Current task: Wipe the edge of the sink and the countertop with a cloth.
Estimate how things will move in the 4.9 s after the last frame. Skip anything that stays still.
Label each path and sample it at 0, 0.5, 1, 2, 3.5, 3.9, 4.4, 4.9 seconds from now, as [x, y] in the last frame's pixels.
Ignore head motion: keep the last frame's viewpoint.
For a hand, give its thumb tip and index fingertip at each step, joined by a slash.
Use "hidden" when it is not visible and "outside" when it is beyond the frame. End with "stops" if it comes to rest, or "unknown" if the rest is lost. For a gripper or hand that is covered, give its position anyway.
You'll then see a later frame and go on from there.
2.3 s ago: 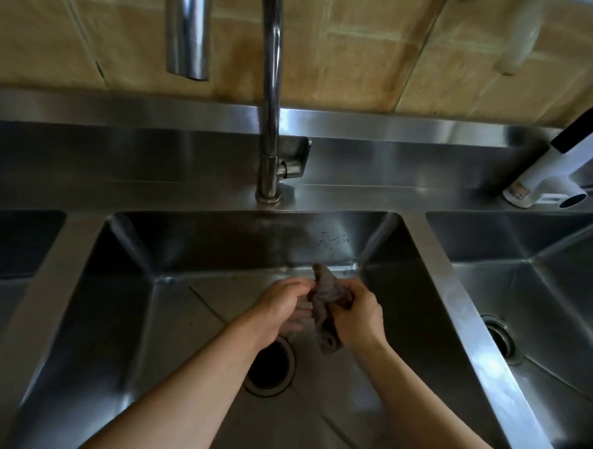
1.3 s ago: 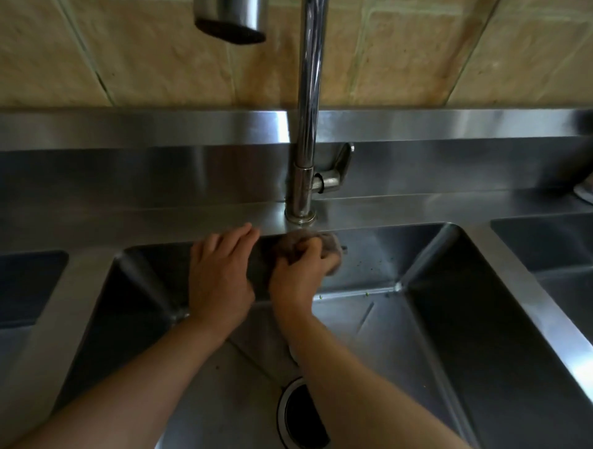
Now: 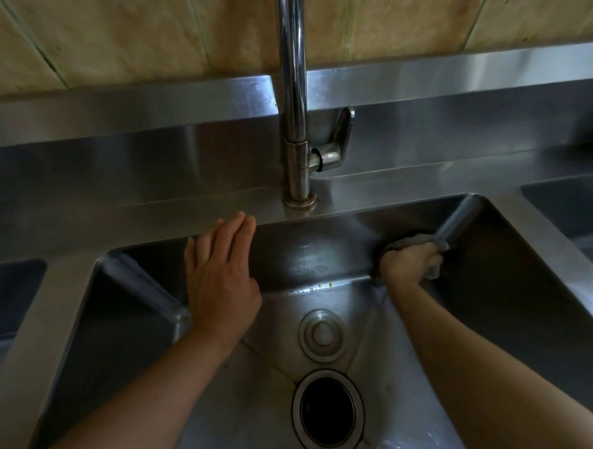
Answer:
gray-brown cloth: [417, 248] [381, 263] [329, 279] [337, 281] [286, 284] [245, 262] [262, 292] [203, 273]
left hand: [242, 286]/[249, 224] [240, 285]/[246, 225] [245, 285]/[249, 226] [239, 282]/[253, 221] [120, 276]/[127, 223] [117, 280]/[127, 232] [119, 275]/[129, 228] [99, 276]/[121, 237]
right hand: [393, 247]/[419, 256] [381, 258]/[401, 259] [305, 288]/[306, 276] [314, 288]/[341, 274] [282, 291]/[292, 281] [251, 263]/[260, 248] [266, 283]/[296, 279] [206, 270]/[227, 257]

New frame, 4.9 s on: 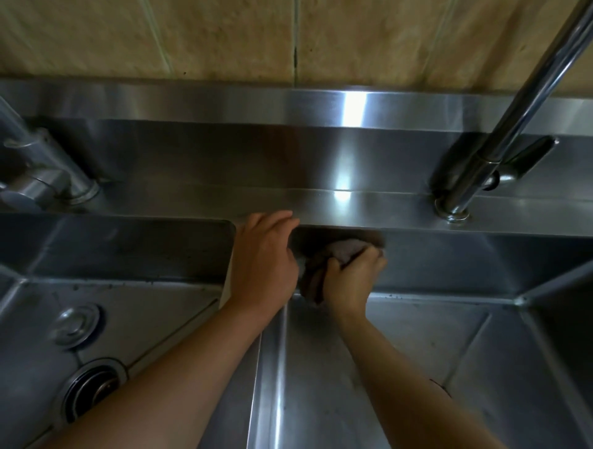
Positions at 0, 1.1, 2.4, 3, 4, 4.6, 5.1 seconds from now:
gray-brown cloth: [332, 261] [299, 291] [285, 378] outside outside outside outside
left hand: [276, 246]/[293, 215] [254, 272]/[269, 236] [244, 336]/[261, 297] outside outside outside outside
right hand: [336, 259]/[355, 251] [300, 279]/[313, 279] [289, 370]/[284, 356] outside outside outside outside

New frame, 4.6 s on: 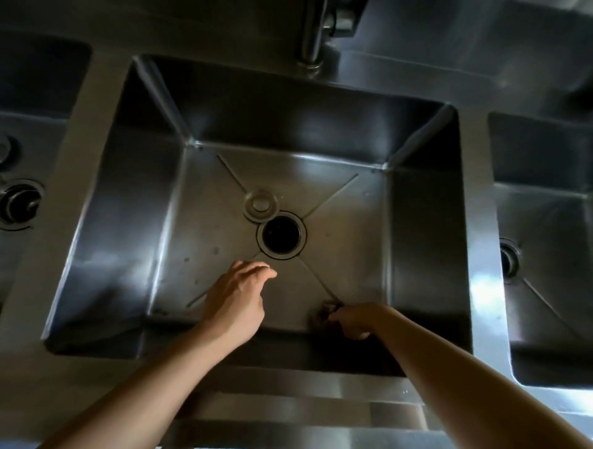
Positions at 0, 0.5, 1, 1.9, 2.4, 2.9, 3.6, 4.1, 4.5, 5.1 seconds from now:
gray-brown cloth: [328, 318] [356, 318] [377, 317] [385, 291] [389, 197] [373, 190] [354, 233] [358, 223] [299, 231] [335, 175]
round metal drain cover: [260, 205] [260, 205] [260, 205] [260, 205] [260, 205] [260, 205] [260, 205] [269, 203] [266, 211] [277, 212]
left hand: [252, 282]/[277, 257] [288, 278]/[310, 259] [356, 312]/[373, 302] [378, 292]/[387, 283] [384, 201]/[390, 182] [370, 192]/[369, 174] [352, 248]/[352, 238] [272, 219]/[269, 181] [265, 228]/[261, 192] [266, 227]/[286, 211]
right hand: [341, 330]/[333, 321] [366, 320]/[364, 313] [464, 259]/[463, 220] [467, 258]/[472, 213] [448, 219]/[466, 187] [438, 209]/[463, 172] [350, 243]/[360, 212] [351, 239]/[361, 212] [302, 237]/[300, 233] [337, 185]/[339, 163]

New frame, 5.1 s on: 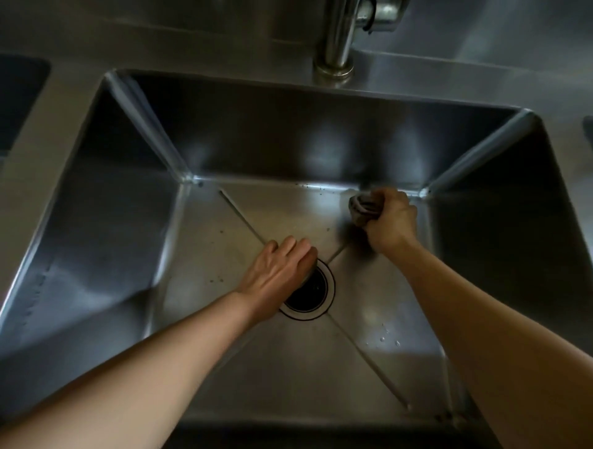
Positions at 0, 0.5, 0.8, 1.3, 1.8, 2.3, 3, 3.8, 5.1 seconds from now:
gray-brown cloth: [365, 207] [377, 204] [406, 213] [387, 254] [377, 285] [330, 320] [259, 299] [278, 259] [297, 286]
round metal drain cover: [294, 257] [306, 257] [337, 216] [350, 215] stops
left hand: [282, 279]/[306, 257] [287, 273]/[299, 233] [347, 241]/[329, 196] [336, 237]/[330, 192] [250, 294]/[253, 259] [239, 304]/[251, 259] [199, 289]/[205, 250] [209, 262]/[220, 235] [162, 316]/[185, 270]
right hand: [368, 220]/[368, 192] [381, 213]/[383, 192] [413, 222]/[420, 197] [386, 271]/[395, 238] [377, 293]/[386, 272] [322, 319]/[356, 284] [268, 304]/[269, 285] [283, 265]/[271, 255] [309, 296]/[307, 274]

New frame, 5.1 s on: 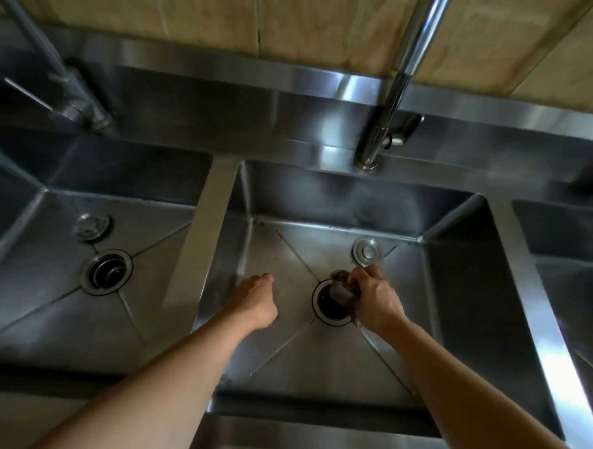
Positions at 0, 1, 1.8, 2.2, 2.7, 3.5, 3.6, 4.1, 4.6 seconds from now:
gray-brown cloth: [344, 290] [271, 268] [9, 284] outside outside [2, 249] [11, 250] [26, 243] [100, 265]
left hand: [262, 303]/[270, 277] [126, 330]/[129, 286] outside outside outside [13, 235]/[13, 237] [18, 223]/[19, 235] [56, 239]/[54, 241] [92, 243]/[103, 255]
right hand: [352, 296]/[350, 282] [270, 264]/[278, 254] outside/[17, 249] outside outside [31, 227]/[19, 210] [47, 231]/[30, 224] outside/[23, 224] [102, 240]/[98, 249]

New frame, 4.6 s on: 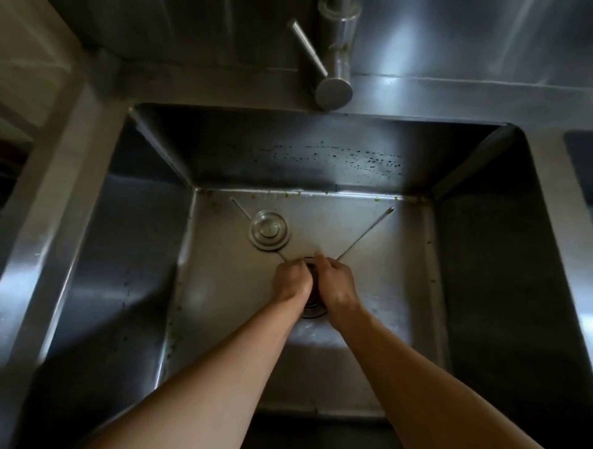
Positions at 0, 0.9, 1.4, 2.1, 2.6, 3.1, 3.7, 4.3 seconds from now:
gray-brown cloth: [313, 285] [313, 286] [309, 265] [309, 280] [316, 289] [318, 289] [312, 280] [319, 289]
left hand: [296, 258]/[301, 269] [292, 259]/[299, 269] [311, 245]/[312, 255] [288, 259]/[294, 269] [309, 253]/[309, 268] [316, 255]/[313, 266] [299, 258]/[306, 269] [308, 252]/[306, 267]
right hand: [314, 254]/[304, 264] [308, 266]/[303, 271] [310, 251]/[314, 235] [311, 261]/[300, 271] [307, 279]/[302, 286] [310, 277]/[306, 285] [320, 249]/[309, 250] [304, 268]/[298, 279]

